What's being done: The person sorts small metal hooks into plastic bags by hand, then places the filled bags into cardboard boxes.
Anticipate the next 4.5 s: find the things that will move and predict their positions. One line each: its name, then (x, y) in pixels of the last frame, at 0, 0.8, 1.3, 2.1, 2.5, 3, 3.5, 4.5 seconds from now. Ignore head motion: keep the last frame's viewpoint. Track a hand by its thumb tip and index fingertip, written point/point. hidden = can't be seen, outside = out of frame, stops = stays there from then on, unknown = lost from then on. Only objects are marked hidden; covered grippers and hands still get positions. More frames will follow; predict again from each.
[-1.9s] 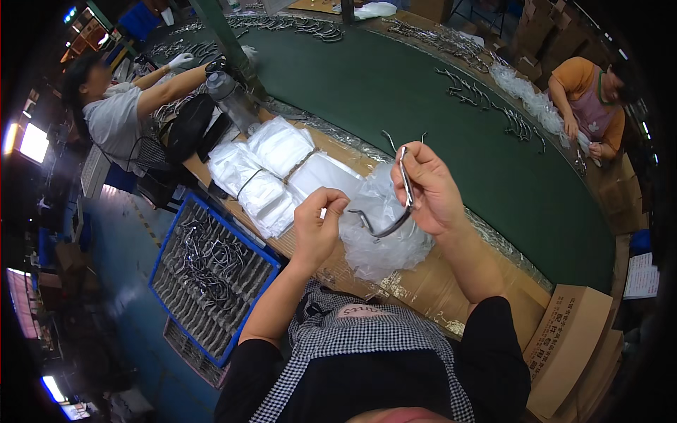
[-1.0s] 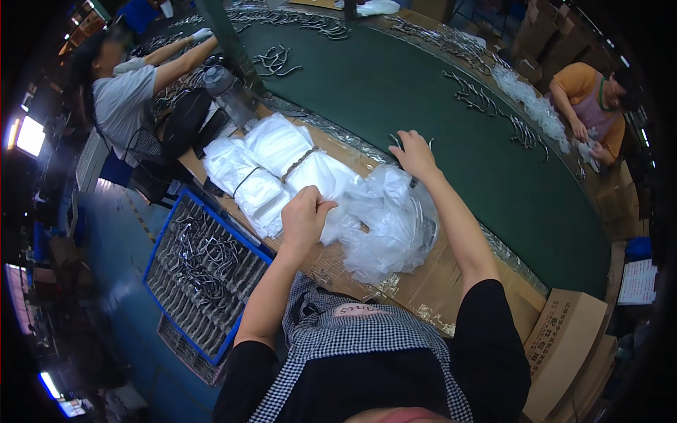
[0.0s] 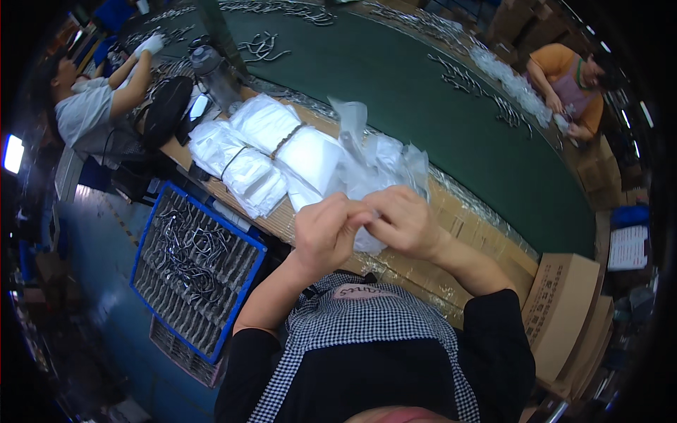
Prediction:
bundle of bagged hooks: (391, 180) (384, 199) (417, 259) outside outside outside (454, 420) outside
left hand: (367, 212)/(362, 209) (391, 213)/(369, 217) (399, 283)/(401, 274) outside outside (442, 411)/(445, 409) (445, 410)/(456, 418) (464, 353)/(465, 357)
right hand: (374, 223)/(372, 217) (410, 205)/(421, 202) (410, 278)/(417, 281) (492, 421)/(492, 415) outside outside (448, 419)/(437, 421) (458, 414)/(453, 416)

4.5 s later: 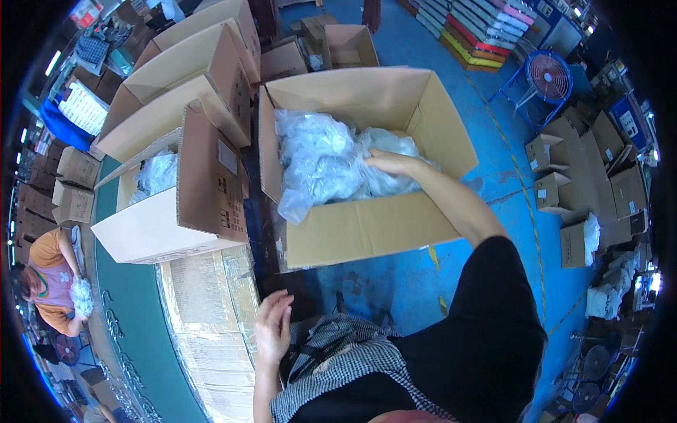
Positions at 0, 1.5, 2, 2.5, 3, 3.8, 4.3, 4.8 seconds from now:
left hand: (286, 309)/(288, 299) outside outside outside outside outside outside outside
right hand: (360, 161)/(367, 151) outside outside outside outside outside outside outside

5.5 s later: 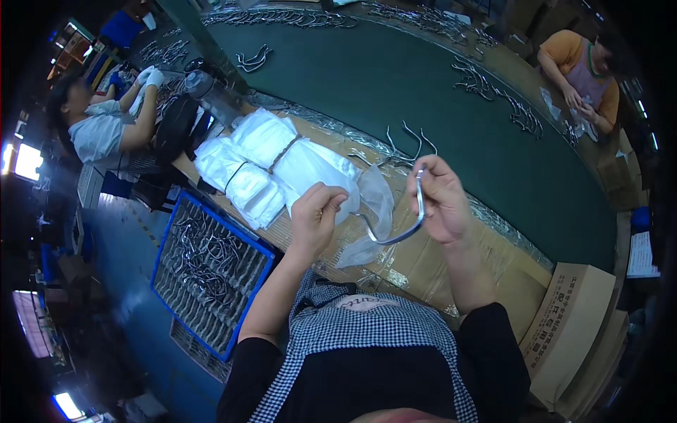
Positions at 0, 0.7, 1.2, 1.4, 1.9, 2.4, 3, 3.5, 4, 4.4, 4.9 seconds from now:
curved metal hook: (417, 224) (385, 224) hidden hidden hidden hidden hidden hidden hidden hidden hidden
curved metal hook: (419, 150) (419, 150) (415, 168) (408, 201) (374, 197) hidden hidden hidden hidden hidden hidden
curved metal hook: (433, 153) (433, 153) (433, 153) (433, 153) (433, 153) (429, 157) (335, 168) hidden hidden hidden hidden
curved metal hook: (387, 159) (387, 159) (387, 159) (387, 159) (387, 159) (387, 159) (387, 159) (380, 151) (402, 182) (340, 187) hidden
clear plastic bag: (330, 185) (362, 213) hidden hidden hidden hidden hidden hidden hidden hidden hidden
clear plastic bag: hidden (322, 183) (330, 188) (340, 192) (380, 189) hidden hidden hidden hidden hidden hidden
left hand: (343, 196)/(342, 196) (326, 198)/(319, 196) (323, 187)/(318, 183) (336, 190)/(336, 187) (357, 208)/(353, 204) (330, 189)/(321, 189) (355, 217)/(353, 218) (328, 194)/(320, 194) (323, 189)/(322, 187) (362, 233)/(359, 232) (331, 194)/(329, 178)
right hand: (424, 173)/(418, 169) (388, 187)/(388, 174) (428, 155)/(426, 151) (411, 161)/(405, 160) (375, 239)/(368, 229) (416, 162)/(414, 155) (360, 230)/(362, 224) (365, 154)/(364, 144) (402, 138)/(400, 140) (357, 243)/(358, 236) (365, 242)/(355, 234)

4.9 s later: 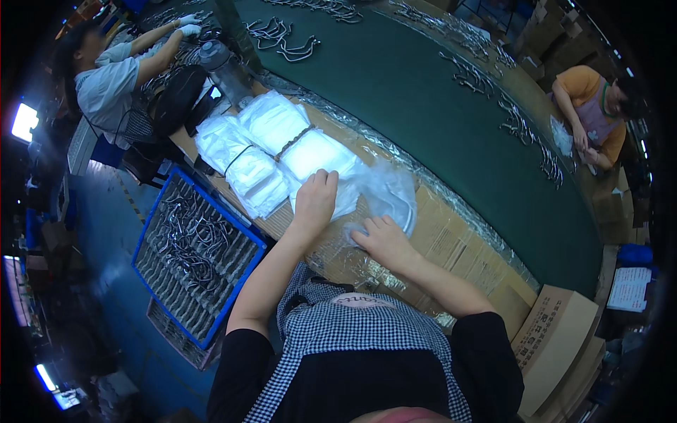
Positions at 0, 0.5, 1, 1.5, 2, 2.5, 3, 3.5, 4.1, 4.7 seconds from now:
curved metal hook: hidden hidden (310, 61) (380, 112) (395, 199) hidden hidden hidden hidden hidden
curved metal hook: hidden hidden (314, 60) (366, 114) (371, 143) (371, 143) (370, 127) (376, 214) hidden hidden
curved metal hook: hidden hidden (300, 62) (356, 114) (362, 125) (362, 125) (362, 125) (362, 125) (359, 124) (408, 163)
clear plastic bag: (328, 174) (328, 177) (330, 186) (333, 179) (333, 178) (382, 196) hidden hidden hidden hidden
clear plastic bag: hidden hidden hidden hidden hidden (324, 170) (329, 180) (338, 172) hidden hidden
clear plastic bag: hidden hidden hidden hidden hidden hidden hidden hidden (322, 172) (341, 188)
left hand: (333, 192)/(333, 175) (330, 191)/(324, 194) (334, 201)/(332, 197) (331, 196)/(326, 194) (356, 194)/(356, 194) (331, 193)/(327, 188) (327, 181)/(319, 176) (357, 203)/(358, 201) (332, 194)/(333, 187) (333, 177)/(332, 174)
right hand: (363, 244)/(353, 235) (317, 117)/(317, 108) (291, 68)/(303, 58) (368, 123)/(363, 115) (407, 161)/(407, 164) (361, 230)/(358, 220) (370, 136)/(371, 125) (386, 198)/(388, 194) (351, 140)/(351, 124) (402, 124)/(398, 127)

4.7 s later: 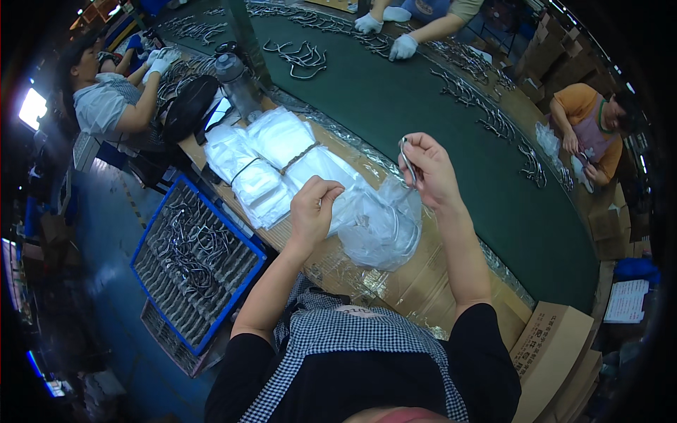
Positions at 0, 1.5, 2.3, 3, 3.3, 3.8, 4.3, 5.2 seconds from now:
curved metal hook: hidden (318, 68) (400, 153) (382, 195) hidden hidden hidden hidden
curved metal hook: hidden (333, 65) (415, 138) (437, 175) (437, 175) (435, 170) (416, 226) hidden
curved metal hook: hidden (322, 59) (407, 136) (430, 166) (430, 166) (430, 166) (430, 166) (431, 177)
curved metal hook: hidden (309, 60) (392, 139) (426, 158) stops
curved metal hook: hidden (302, 62) (383, 138) (420, 153) stops
clear plastic bag: hidden (338, 202) (338, 192) (374, 195) hidden hidden hidden hidden
clear plastic bag: hidden hidden hidden hidden (329, 182) (333, 195) (343, 191) hidden
left hand: (339, 190)/(339, 188) (342, 224)/(337, 221) (329, 204)/(325, 203) (375, 229)/(375, 228) (338, 201)/(335, 196) (331, 192)/(317, 195) (360, 210)/(359, 211) (331, 190)/(322, 189)
right hand: (407, 143)/(403, 145) (302, 79)/(317, 65) (401, 153)/(399, 146) (384, 238)/(389, 235) (374, 245)/(368, 235) (426, 173)/(429, 164) (422, 182)/(419, 185) (414, 182)/(412, 175)

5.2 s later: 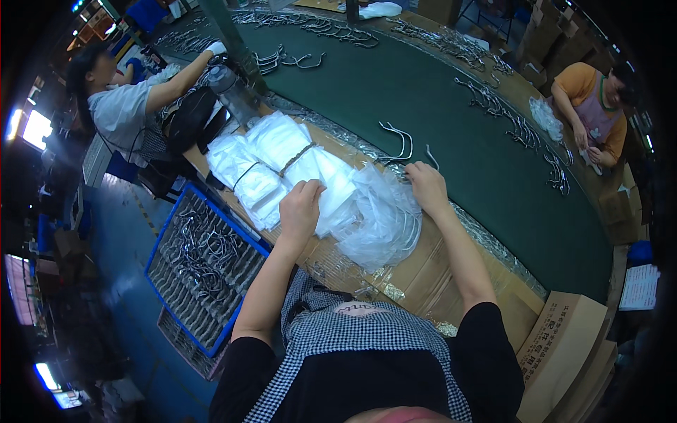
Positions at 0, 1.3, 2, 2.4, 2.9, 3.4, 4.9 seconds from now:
curved metal hook: (408, 154) (414, 164) (378, 217) hidden hidden hidden hidden
curved metal hook: (402, 150) (402, 150) (402, 150) (402, 150) (420, 164) (395, 218) hidden
clear plastic bag: hidden (334, 198) (343, 182) (372, 203) hidden hidden hidden
clear plastic bag: hidden hidden hidden (325, 185) (329, 193) (333, 199) (395, 212)
left hand: (325, 190)/(316, 189) (329, 195)/(319, 195) (358, 210)/(354, 211) (340, 199)/(335, 197) (326, 190)/(314, 192) (327, 191)/(321, 189) (383, 248)/(388, 228)
right hand: (411, 176)/(408, 169) (409, 172)/(408, 164) (384, 208)/(388, 206) (369, 238)/(363, 228) (407, 174)/(406, 167) (405, 168)/(402, 164) (372, 213)/(369, 191)

